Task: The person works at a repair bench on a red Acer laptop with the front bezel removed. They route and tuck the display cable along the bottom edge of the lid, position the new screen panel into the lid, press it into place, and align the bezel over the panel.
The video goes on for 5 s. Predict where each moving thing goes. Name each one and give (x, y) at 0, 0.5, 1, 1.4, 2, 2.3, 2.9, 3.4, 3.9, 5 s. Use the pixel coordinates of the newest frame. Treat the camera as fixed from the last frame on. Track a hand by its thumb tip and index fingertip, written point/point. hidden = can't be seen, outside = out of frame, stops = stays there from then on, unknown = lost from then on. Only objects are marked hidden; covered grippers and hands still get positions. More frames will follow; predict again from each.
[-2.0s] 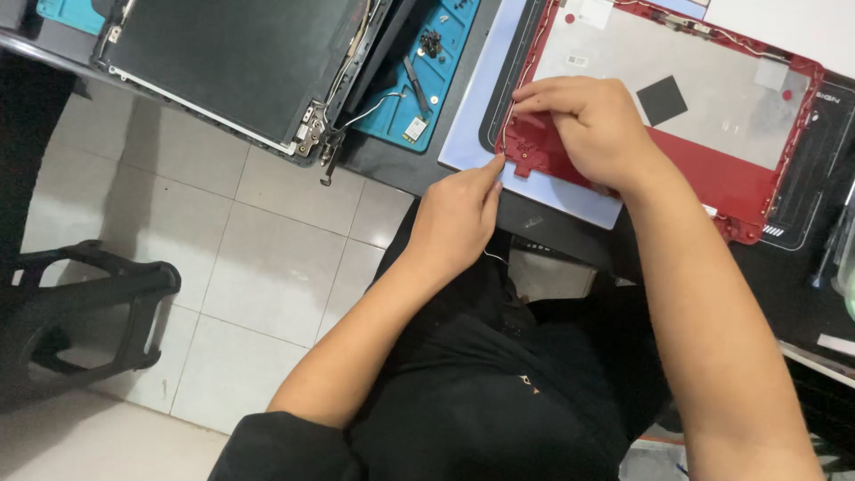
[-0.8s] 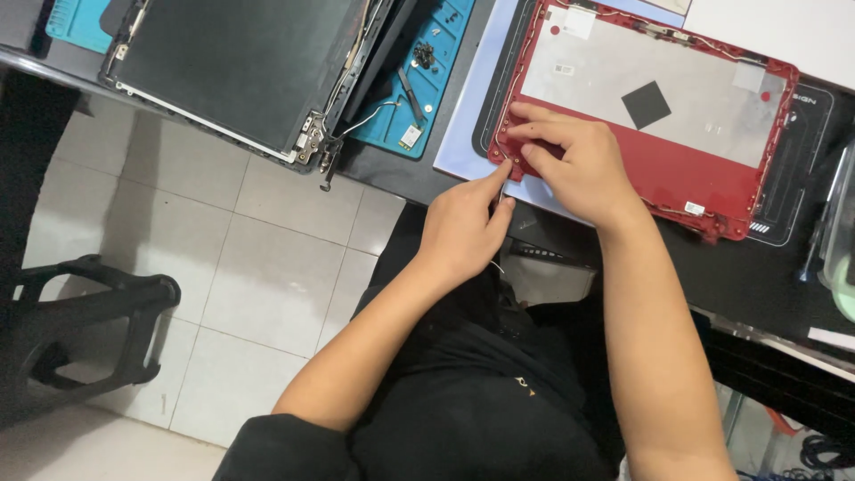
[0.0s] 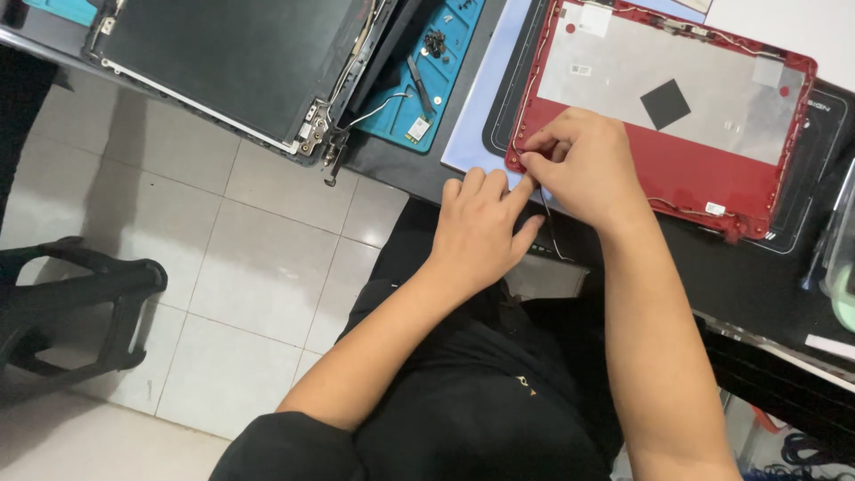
left hand: (538, 222)/(532, 178) (505, 201)/(513, 147) (518, 202)/(515, 148) (514, 202)/(519, 159) (512, 200)/(517, 161) (512, 200)/(517, 163) (515, 202)/(518, 163) (514, 203)/(516, 166) stops
right hand: (529, 157)/(531, 145) (524, 161)/(532, 151) (527, 174)/(532, 165) (530, 187)/(537, 177) (534, 186)/(544, 189) (534, 187)/(543, 188) (539, 187)/(541, 177) (544, 181)/(548, 166) (540, 168)/(545, 172) (540, 174)/(543, 170)

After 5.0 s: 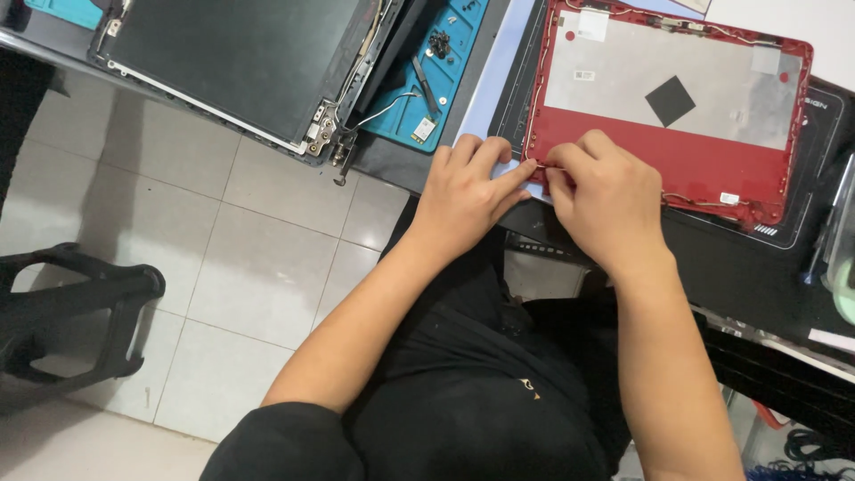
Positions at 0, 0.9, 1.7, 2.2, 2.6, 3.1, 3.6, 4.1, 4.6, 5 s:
right hand: (552, 169)/(555, 165) (552, 160)/(558, 155) (558, 159)/(565, 156) (555, 168)/(561, 162) (555, 159)/(562, 157) (554, 166)/(558, 168) (563, 169)/(554, 164) (566, 166)/(560, 157) (569, 161)/(564, 154) (565, 174)/(562, 167)

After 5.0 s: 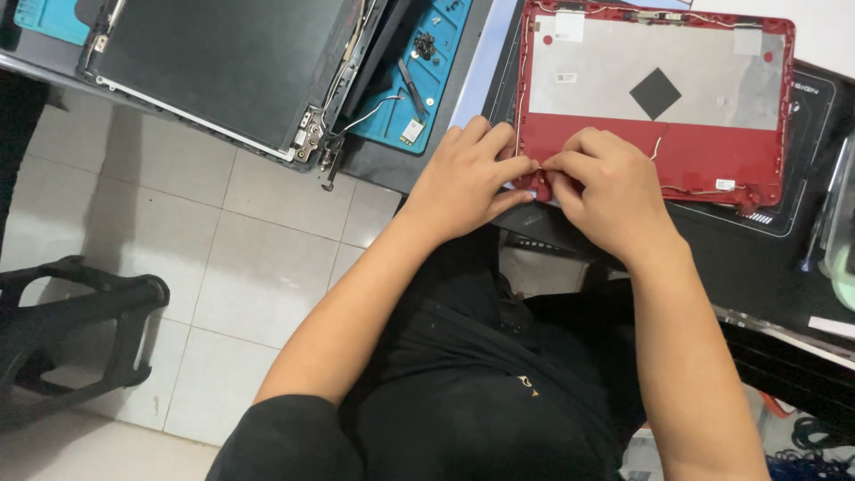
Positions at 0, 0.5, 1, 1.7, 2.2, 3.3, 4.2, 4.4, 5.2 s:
thin white cable: (545, 168) (547, 169) (548, 168) (555, 165) (554, 164) (555, 179) (554, 189) stops
left hand: (528, 201)/(530, 167) (527, 200)/(532, 166) (532, 199)/(534, 167) (533, 197)/(545, 164) (534, 198)/(542, 170) (533, 198)/(542, 167) (534, 198)/(554, 168) (536, 200)/(555, 168) (533, 203)/(548, 170)
right hand: (555, 173)/(552, 165) (565, 176)/(556, 170) (566, 174)/(554, 168) (572, 166)/(564, 158) (562, 163)/(563, 156) (562, 194)/(562, 180) (551, 225)/(552, 199) (555, 230)/(558, 205) (556, 212)/(568, 210)

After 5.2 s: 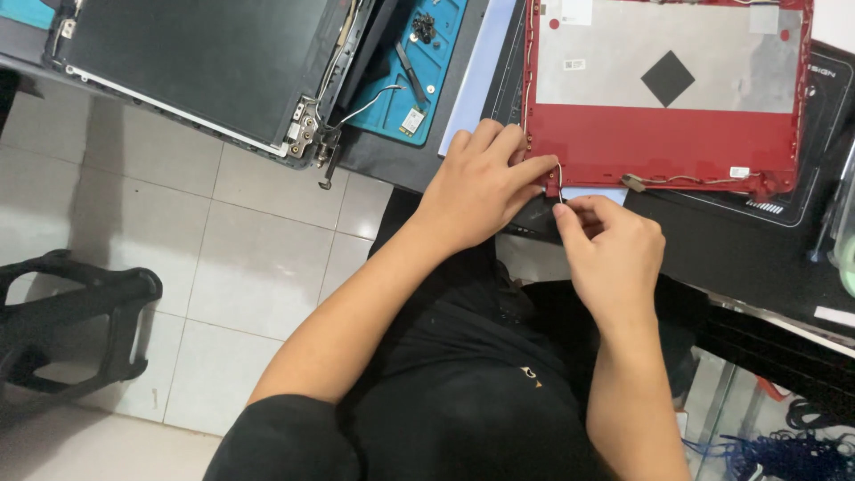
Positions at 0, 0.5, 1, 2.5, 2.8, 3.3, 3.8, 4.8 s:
thin white cable: (560, 182) (558, 181) (563, 177) (556, 162) (554, 163) (552, 182) stops
left hand: (536, 195)/(552, 160) (535, 195)/(549, 161) (532, 193)/(543, 130) (533, 197)/(541, 158) (539, 200)/(539, 160) (542, 196)/(549, 158) stops
right hand: (560, 204)/(571, 202) (558, 199)/(563, 201) (562, 189)/(571, 166) (583, 174)/(577, 167) (568, 173)/(573, 181) (546, 192)/(554, 172) (545, 210)/(557, 197) (554, 215)/(548, 220)

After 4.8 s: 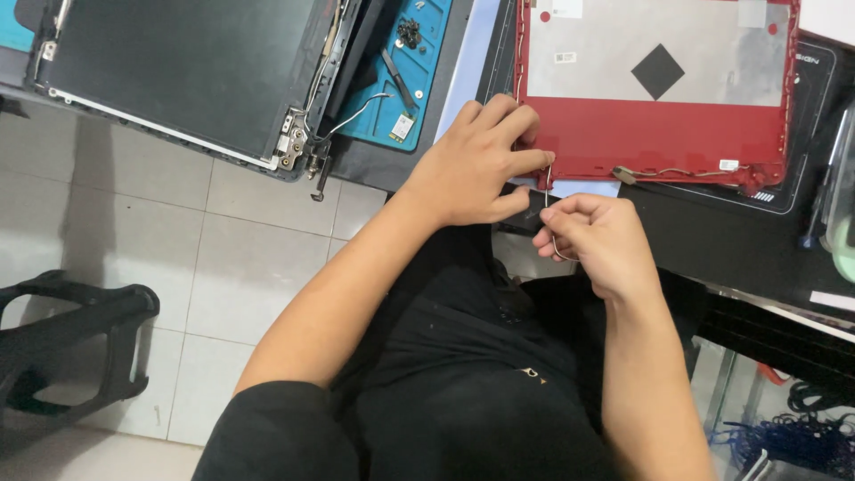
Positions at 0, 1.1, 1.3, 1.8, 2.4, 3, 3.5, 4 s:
thin white cable: (548, 183) (545, 181) (541, 182) (529, 182) stops
left hand: (522, 195)/(543, 160) (518, 185)/(544, 155) (520, 193)/(537, 162) (527, 231)/(525, 241) (522, 224)/(522, 239) (518, 222)/(519, 238) stops
right hand: (550, 214)/(544, 220) (534, 211)/(537, 224) (530, 209)/(533, 224) (525, 214)/(525, 218) (557, 144)/(556, 142) stops

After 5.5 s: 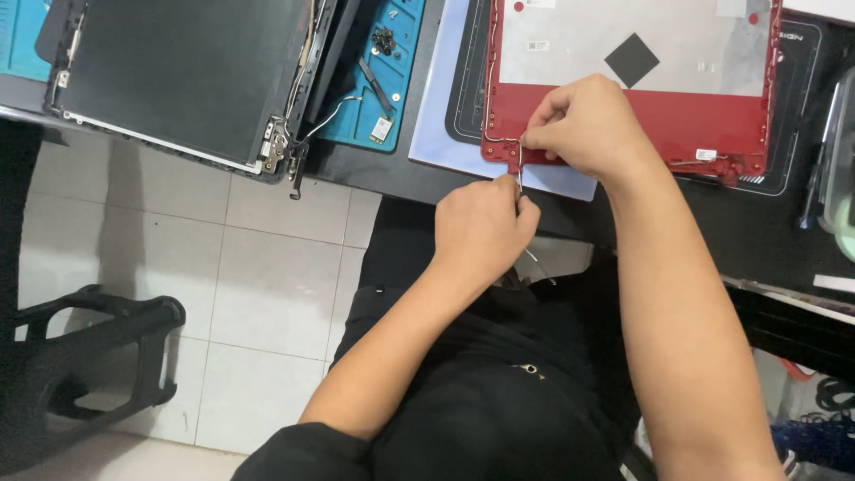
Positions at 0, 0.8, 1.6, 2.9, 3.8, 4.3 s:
thin white cable: (520, 172) (528, 176) (532, 182) (543, 193) (551, 193) (549, 197)
left hand: (527, 199)/(508, 204) (558, 239)/(543, 210) (545, 264)/(551, 224) (546, 285)/(551, 257) (546, 290)/(554, 264) (511, 226)/(527, 199)
right hand: (530, 141)/(535, 138) (532, 142)/(535, 137) (571, 211)/(573, 203) (600, 223)/(607, 218) (593, 220)/(602, 213) (610, 233)/(621, 209)

